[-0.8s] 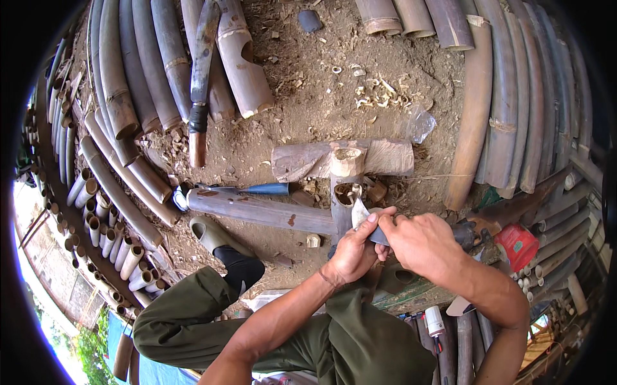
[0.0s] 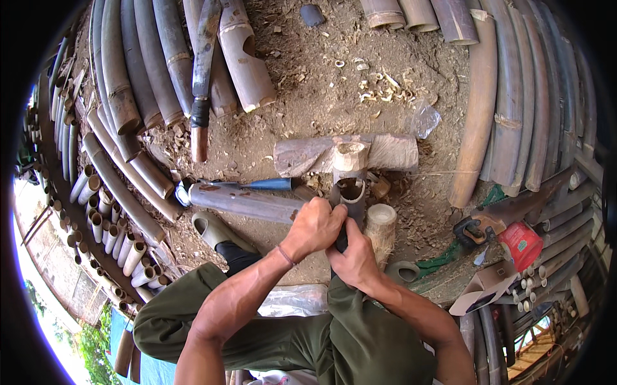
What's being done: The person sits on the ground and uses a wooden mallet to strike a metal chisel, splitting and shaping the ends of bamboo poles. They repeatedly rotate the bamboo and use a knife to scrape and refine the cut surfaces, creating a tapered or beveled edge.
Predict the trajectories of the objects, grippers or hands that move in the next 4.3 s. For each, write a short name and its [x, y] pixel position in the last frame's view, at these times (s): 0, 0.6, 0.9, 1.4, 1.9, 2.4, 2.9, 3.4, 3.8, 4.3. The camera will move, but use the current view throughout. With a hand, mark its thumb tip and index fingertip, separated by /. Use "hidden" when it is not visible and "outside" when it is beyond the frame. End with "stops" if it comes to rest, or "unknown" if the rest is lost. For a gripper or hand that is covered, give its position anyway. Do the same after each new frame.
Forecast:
curved carving knife with dark handle: [340, 234] [376, 199] [382, 171] [328, 224] [346, 191] [308, 218] [354, 235] [314, 228] [339, 241] [337, 234]
left hand: [344, 209]/[337, 212] [361, 189]/[377, 207] [347, 187]/[374, 202] [308, 260]/[299, 241] [316, 185]/[307, 183] [271, 228]/[273, 214] [355, 267]/[341, 242] [277, 239]/[282, 224] [325, 269]/[322, 242] [333, 262]/[327, 231]
right hand: [329, 243]/[338, 220] [385, 212]/[389, 206] [376, 194]/[384, 193] [322, 217]/[311, 230] [366, 187]/[350, 181] [328, 214]/[313, 210] [352, 214]/[348, 223] [333, 219]/[317, 217] [343, 221]/[337, 224] [329, 222]/[328, 228]

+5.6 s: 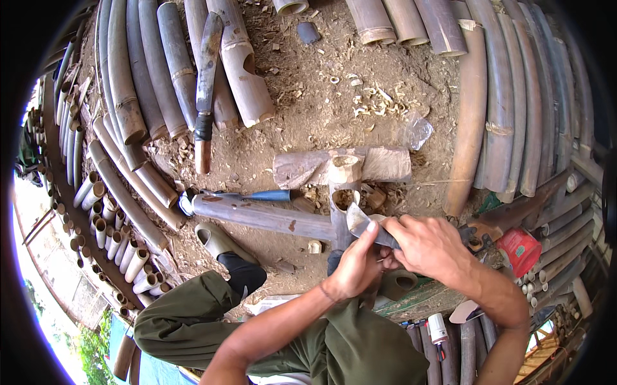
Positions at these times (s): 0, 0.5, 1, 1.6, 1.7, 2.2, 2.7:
curved carving knife with dark handle: [386, 236] [360, 241] [350, 234] [383, 196] [387, 167] [407, 247] [437, 225]
left hand: [373, 229]/[395, 234] [361, 235]/[364, 244] [357, 231]/[353, 237] [346, 196]/[361, 207] [339, 192]/[355, 207] [387, 290]/[381, 254] [335, 221]/[316, 195]
right hand: [397, 249]/[395, 226] [359, 256]/[362, 233] [348, 251]/[355, 230] [370, 218]/[377, 218] [368, 210]/[374, 207] [417, 240]/[410, 233] [420, 225]/[431, 216]

